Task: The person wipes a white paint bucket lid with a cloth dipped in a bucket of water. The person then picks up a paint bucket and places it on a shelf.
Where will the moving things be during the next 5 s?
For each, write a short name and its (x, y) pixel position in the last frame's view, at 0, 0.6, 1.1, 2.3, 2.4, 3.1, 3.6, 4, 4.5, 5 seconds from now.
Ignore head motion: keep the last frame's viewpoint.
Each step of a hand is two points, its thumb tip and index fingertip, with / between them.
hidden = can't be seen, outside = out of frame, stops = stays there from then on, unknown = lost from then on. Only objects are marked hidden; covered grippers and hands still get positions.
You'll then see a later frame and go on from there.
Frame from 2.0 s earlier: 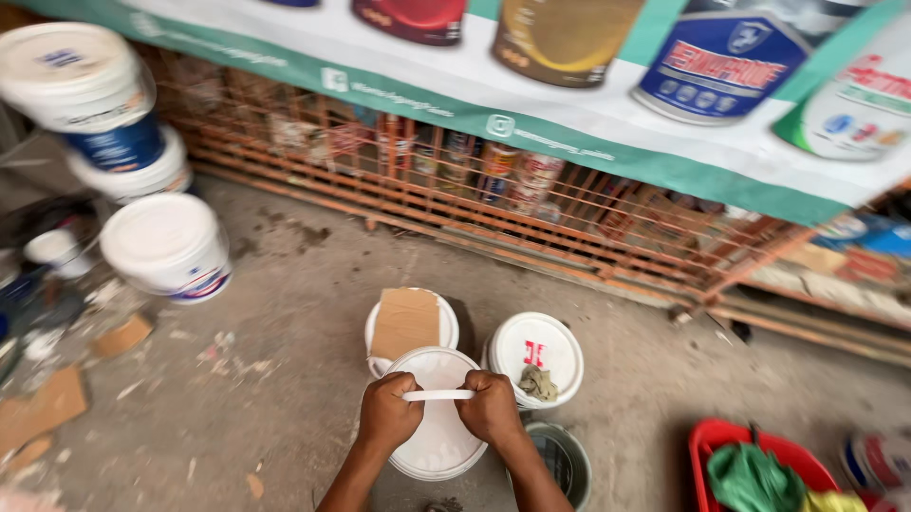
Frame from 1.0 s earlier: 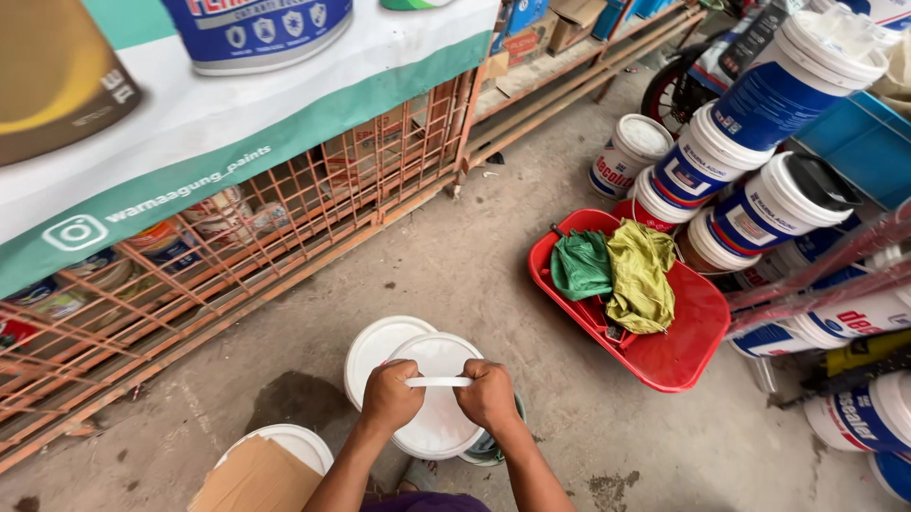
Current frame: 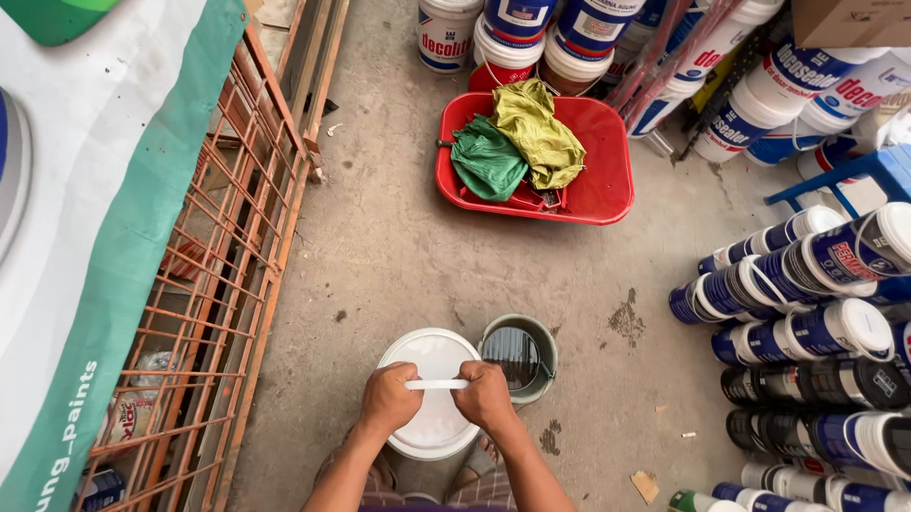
small paint bucket with white lid: (430, 391) (428, 404) (424, 413) stops
beige wiping cloth: (475, 398) (475, 398) (475, 398) (475, 398) (475, 398) (474, 392) (491, 418) (508, 413) (440, 400) (426, 436)
left hand: (411, 384)/(404, 392) (406, 413)/(409, 416) (421, 435)/(410, 429) (491, 438)/(485, 404) (490, 434)/(477, 399) (480, 412)/(471, 390) (499, 423)/(486, 413) (510, 425)/(503, 404) (440, 424)/(432, 395) (423, 415)/(424, 399)
right hand: (458, 384)/(473, 390) (444, 411)/(447, 414) (443, 425)/(452, 423) (505, 417)/(503, 401) (504, 413)/(500, 399) (475, 402)/(481, 389) (494, 409)/(495, 408) (508, 421)/(522, 396) (447, 397)/(455, 372) (414, 457)/(409, 444)

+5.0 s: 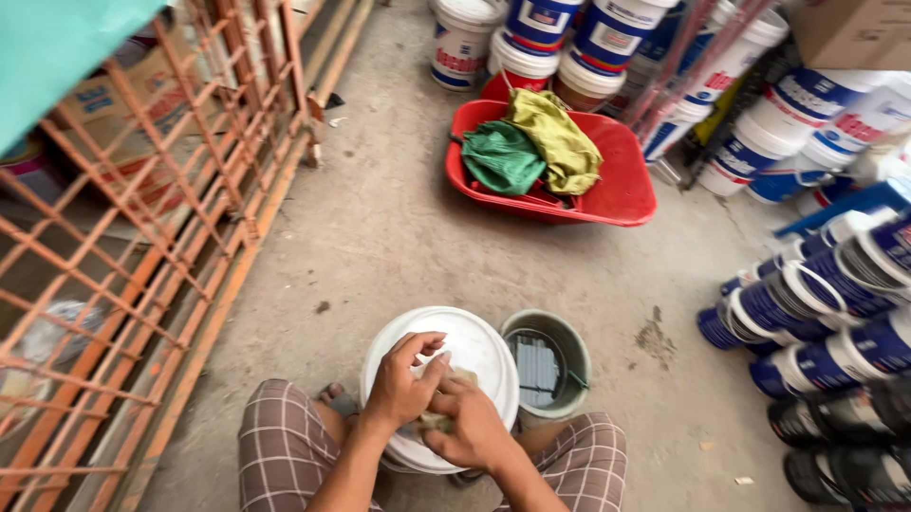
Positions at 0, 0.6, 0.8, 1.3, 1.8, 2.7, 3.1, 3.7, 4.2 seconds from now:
small paint bucket with white lid: (444, 381) (439, 370) (444, 369) (449, 369) (443, 377) (451, 366) (460, 367) (457, 368) (451, 368)
beige wiping cloth: (446, 398) (437, 357) (483, 352) (463, 380) (433, 316) (464, 392) (445, 393) (464, 389) (425, 357)
left hand: (444, 359)/(445, 339) (441, 363)/(440, 341) (465, 376)/(466, 349) (446, 352)/(454, 324) (448, 362)/(450, 319) (426, 351)/(435, 311) (434, 358)/(442, 315) (438, 358)/(446, 325) (398, 361)/(413, 319)
right hand: (425, 431)/(417, 411) (419, 393)/(417, 370) (471, 381)/(473, 364) (462, 415)/(452, 394) (432, 355)/(425, 327) (469, 411)/(455, 401) (446, 420)/(444, 415) (451, 405)/(476, 380) (414, 389)/(422, 380)

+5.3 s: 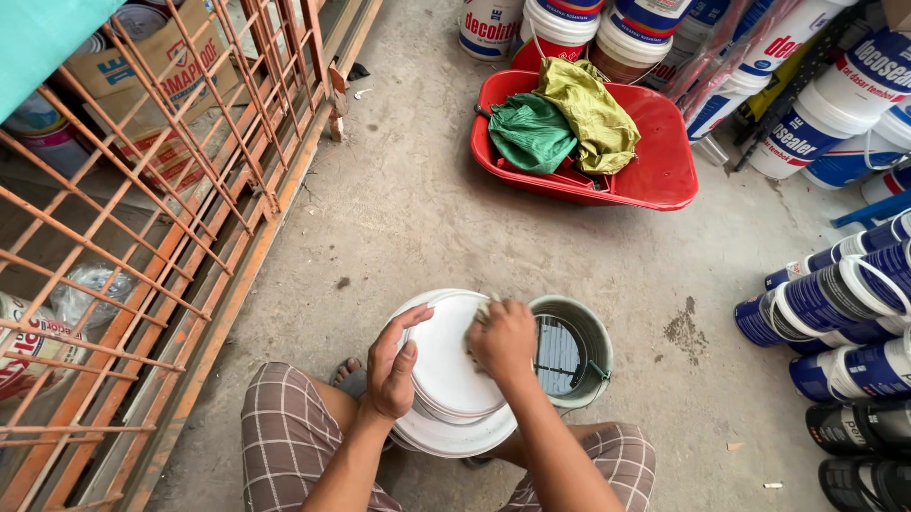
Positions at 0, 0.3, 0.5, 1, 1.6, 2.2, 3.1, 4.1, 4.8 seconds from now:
beige wiping cloth: (483, 324) (431, 378) (439, 373) (478, 373) (437, 382) (491, 347) (509, 337) (513, 327) (507, 367)
left hand: (408, 344)/(426, 308) (394, 336)/(412, 300) (404, 338)/(419, 305) (443, 336)/(453, 308) (427, 347)/(438, 308) (467, 357)/(467, 319) (499, 378)/(497, 342) (503, 385)/(511, 334) (506, 392)/(516, 345)
right hand: (480, 323)/(489, 313) (425, 396)/(425, 387) (438, 388)/(431, 377) (474, 374)/(496, 382) (432, 404)/(428, 380) (483, 370)/(491, 345) (508, 352)/(516, 323) (515, 339)/(514, 329) (504, 378)/(512, 360)

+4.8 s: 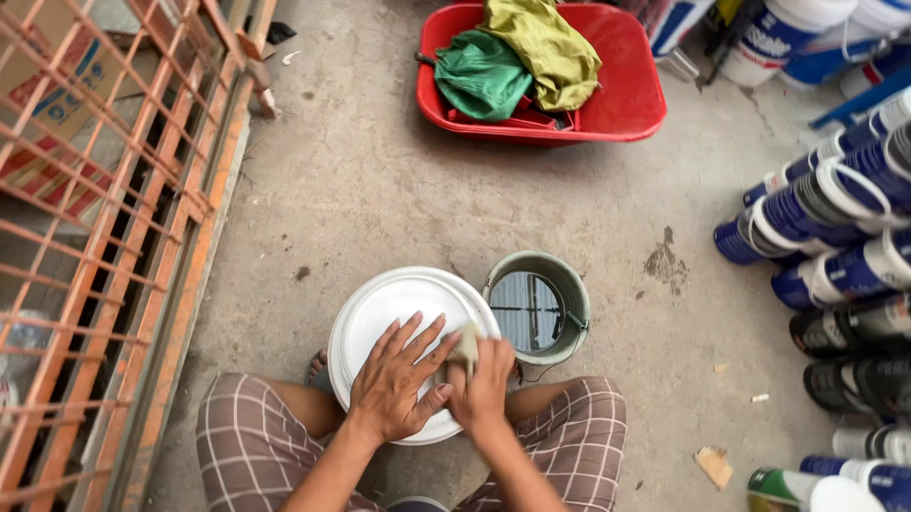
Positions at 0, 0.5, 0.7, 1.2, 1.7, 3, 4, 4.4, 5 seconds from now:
small paint bucket with white lid: (407, 346) (415, 341) (413, 346) (412, 346) (405, 356) (400, 357) (366, 368) stops
beige wiping cloth: (463, 351) (421, 457) (483, 346) (480, 326) (457, 378) (462, 373) (348, 377) (349, 342) (372, 402)
left hand: (450, 391)/(459, 334) (447, 391)/(447, 325) (443, 390)/(445, 325) (444, 395)/(444, 322) (429, 394)/(435, 323) (415, 398)/(422, 328) (271, 387)/(320, 329) (267, 383)/(307, 330) (297, 379)/(329, 325)
right hand: (460, 364)/(467, 343) (428, 454)/(419, 441) (483, 346)/(481, 324) (487, 321)/(483, 312) (470, 363)/(457, 372) (462, 377)/(447, 379) (361, 386)/(345, 358) (362, 355)/(349, 329) (394, 412)/(357, 373)

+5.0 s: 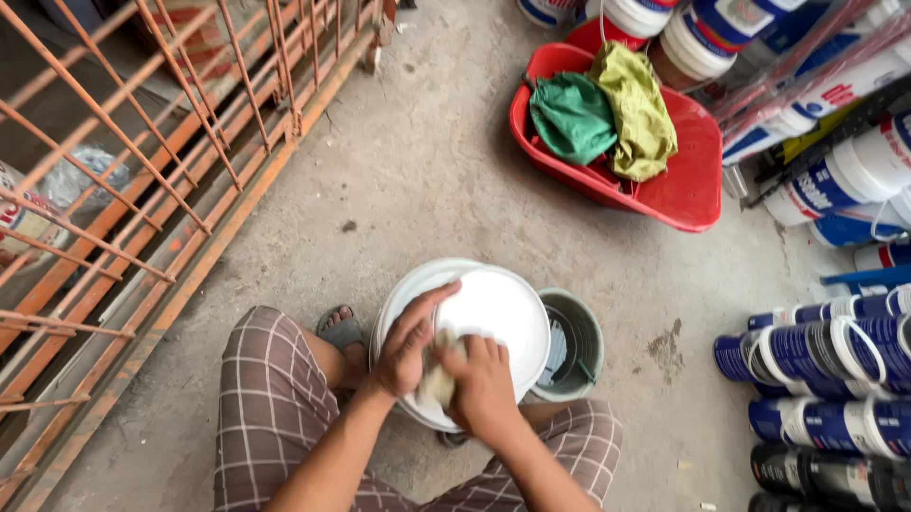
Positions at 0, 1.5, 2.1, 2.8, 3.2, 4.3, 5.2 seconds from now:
small paint bucket with white lid: (481, 334) (485, 315) (500, 310) (512, 299) (518, 294) (504, 309) (485, 316)
beige wiping cloth: (441, 370) (454, 284) (469, 281) (483, 267) (535, 334) (478, 284) (490, 275)
left hand: (430, 322)/(456, 286) (410, 246)/(435, 226) (454, 243)/(473, 224) (492, 247)/(503, 229) (504, 252)/(512, 241) (482, 246)/(494, 235) (425, 255)/(452, 246)
right hand: (455, 387)/(438, 339) (452, 299)/(457, 275) (459, 291)/(472, 285) (475, 278)/(481, 274) (532, 322)/(550, 328) (472, 300)/(489, 286) (486, 286)/(488, 275)

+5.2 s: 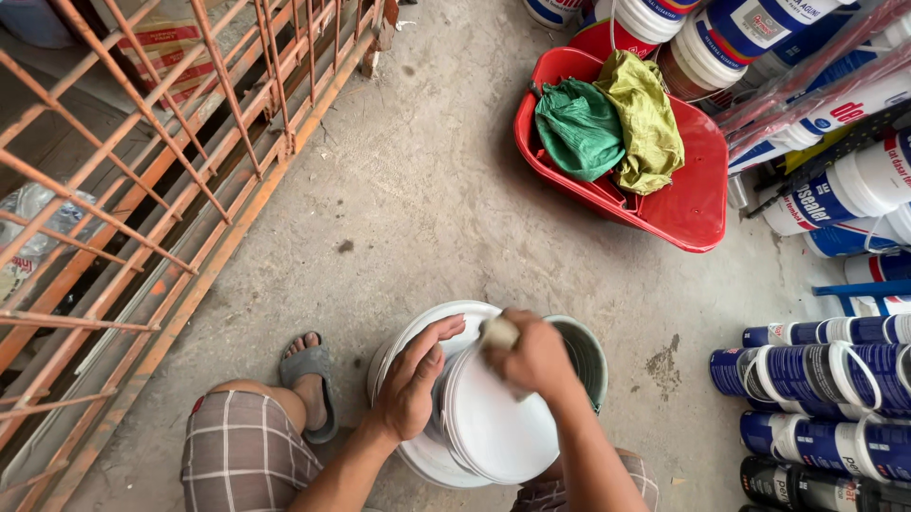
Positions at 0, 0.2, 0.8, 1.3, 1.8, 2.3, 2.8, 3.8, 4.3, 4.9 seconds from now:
small paint bucket with white lid: (500, 414) (500, 410) (502, 409) (510, 409) (524, 391) (537, 395) (530, 394) (503, 409) (527, 414) (520, 410)
beige wiping cloth: (498, 337) (453, 391) (493, 351) (486, 342) (484, 336) (502, 333) (537, 381) (488, 354) (480, 432) (507, 460)
left hand: (434, 350)/(461, 320) (429, 344)/(457, 318) (450, 362)/(471, 333) (472, 358)/(482, 319) (507, 365)/(490, 310) (521, 375)/(502, 312) (523, 367)/(514, 317) (440, 363)/(456, 318) (476, 382)/(483, 332) (481, 386)/(485, 335)
right hand: (494, 350)/(495, 336) (452, 411)/(455, 380) (487, 365)/(485, 338) (476, 360)/(492, 348) (485, 358)/(485, 332) (504, 351)/(506, 331) (531, 388)/(551, 370) (478, 384)/(495, 335) (483, 444)/(467, 405) (503, 449)/(502, 451)

